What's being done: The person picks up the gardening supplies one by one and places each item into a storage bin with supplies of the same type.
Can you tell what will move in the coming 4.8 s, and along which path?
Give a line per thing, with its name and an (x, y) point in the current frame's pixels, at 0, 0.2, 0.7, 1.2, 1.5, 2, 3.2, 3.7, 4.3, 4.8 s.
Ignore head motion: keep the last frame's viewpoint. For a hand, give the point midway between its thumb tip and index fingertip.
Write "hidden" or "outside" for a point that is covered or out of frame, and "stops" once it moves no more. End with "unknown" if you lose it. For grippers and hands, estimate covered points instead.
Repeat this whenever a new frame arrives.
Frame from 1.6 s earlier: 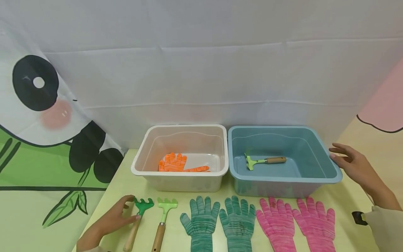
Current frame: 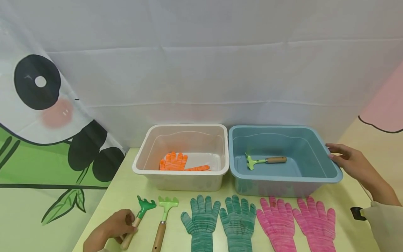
dark green hand rake with pale wooden handle: (137, 221) (137, 221) (137, 220) (138, 216) (142, 215) (147, 213) (170, 212) (185, 208) (199, 206) (210, 201)
left hand: (131, 225) (131, 225) (130, 224) (133, 220) (136, 220) (143, 217) (164, 215) (179, 211) (192, 209) (202, 204)

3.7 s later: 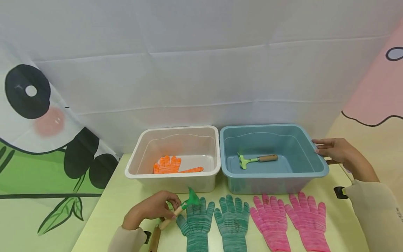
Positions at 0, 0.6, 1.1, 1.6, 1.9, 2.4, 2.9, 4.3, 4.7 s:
dark green hand rake with pale wooden handle: (179, 210) (193, 207) (203, 202) (208, 198) (212, 197) (220, 191) (226, 182) (240, 155) (247, 152)
left hand: (174, 213) (186, 210) (195, 204) (199, 203) (204, 202) (211, 196) (217, 186) (233, 159) (239, 155)

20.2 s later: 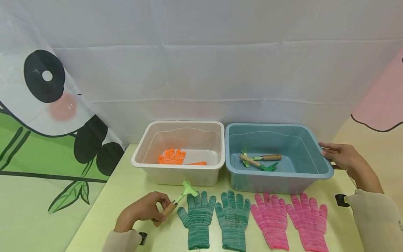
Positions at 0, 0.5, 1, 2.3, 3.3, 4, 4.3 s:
light green hand rake with brown wooden handle: hidden (182, 202) (191, 200) (212, 189) (219, 179) (230, 169) (232, 166)

